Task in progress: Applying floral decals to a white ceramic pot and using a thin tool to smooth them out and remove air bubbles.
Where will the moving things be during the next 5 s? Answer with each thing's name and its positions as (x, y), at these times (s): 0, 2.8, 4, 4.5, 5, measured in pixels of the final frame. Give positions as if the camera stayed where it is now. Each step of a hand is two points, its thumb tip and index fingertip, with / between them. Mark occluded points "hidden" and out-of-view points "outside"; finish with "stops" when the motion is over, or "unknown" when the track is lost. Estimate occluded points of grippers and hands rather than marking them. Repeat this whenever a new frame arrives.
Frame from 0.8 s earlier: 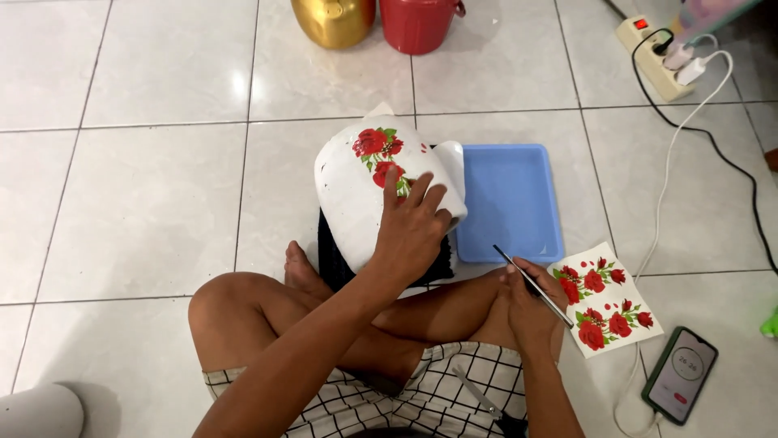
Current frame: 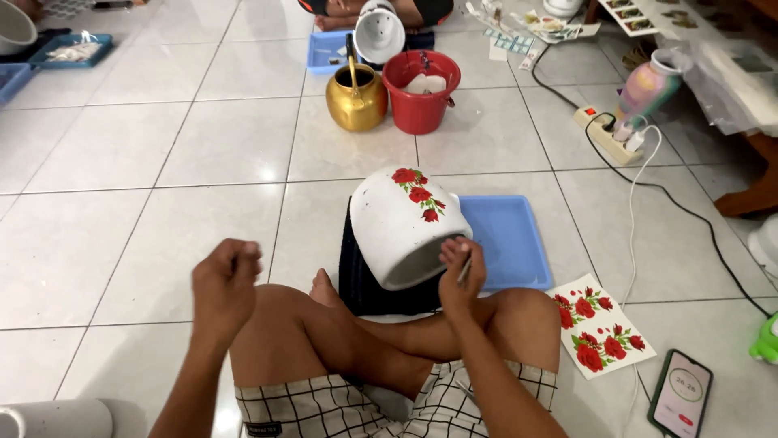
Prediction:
white ceramic pot with rose decals: (407, 226) (380, 217) stops
scissors with black and blue handles: (469, 392) (435, 179) (302, 236) stops
thin metal craft knife: (464, 268) (452, 202) hidden hidden hidden
left hand: (249, 245)/(259, 258) (391, 183)/(397, 188) (260, 194)/(260, 218) outside (354, 118)/(347, 103)
right hand: (469, 245)/(459, 238) (427, 182)/(450, 175) unknown

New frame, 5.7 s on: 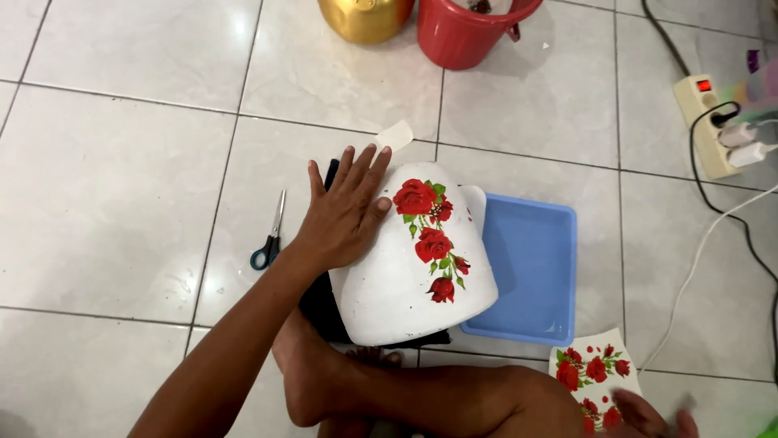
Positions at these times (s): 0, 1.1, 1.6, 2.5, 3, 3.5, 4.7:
white ceramic pot with rose decals: (411, 255) (406, 273) stops
thin metal craft knife: hidden (476, 354) (466, 347) (461, 348) (460, 349) (460, 349) (462, 358)
left hand: (388, 192)/(386, 150) (409, 213)/(393, 152) (413, 214)/(396, 154) (421, 213)/(397, 156) (419, 213)/(394, 157) (419, 211)/(394, 156) (418, 207)/(392, 158)
right hand: (640, 423)/(604, 359) (466, 359)/(477, 342) (464, 351)/(470, 336) (456, 342)/(466, 335) (455, 341)/(465, 336) (456, 345)/(461, 337) (453, 349)/(461, 342)

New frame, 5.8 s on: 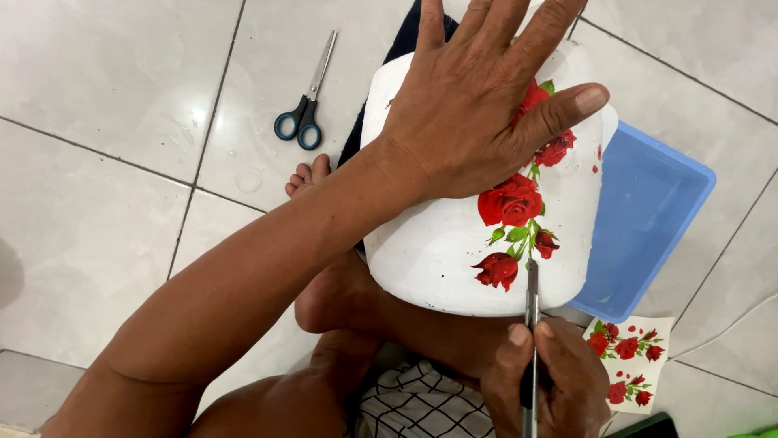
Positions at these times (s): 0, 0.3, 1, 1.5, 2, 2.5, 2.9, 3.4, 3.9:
white ceramic pot with rose decals: (486, 186) (487, 183) (486, 178) (488, 177) (486, 173) (483, 166) stops
thin metal craft knife: (531, 346) (518, 346) (519, 347) (551, 347) (556, 348) (574, 341) (585, 336) stops
left hand: (591, 102)/outside (595, 97)/outside (587, 95)/outside (589, 97)/outside (541, 266)/(614, 202) (497, 267)/(560, 225) stops
right hand: (523, 329)/(545, 336) (515, 322)/(538, 331) (513, 326)/(533, 325) (532, 323)/(552, 329) (536, 315)/(554, 320) (546, 315)/(568, 318) (555, 315)/(575, 316) stops

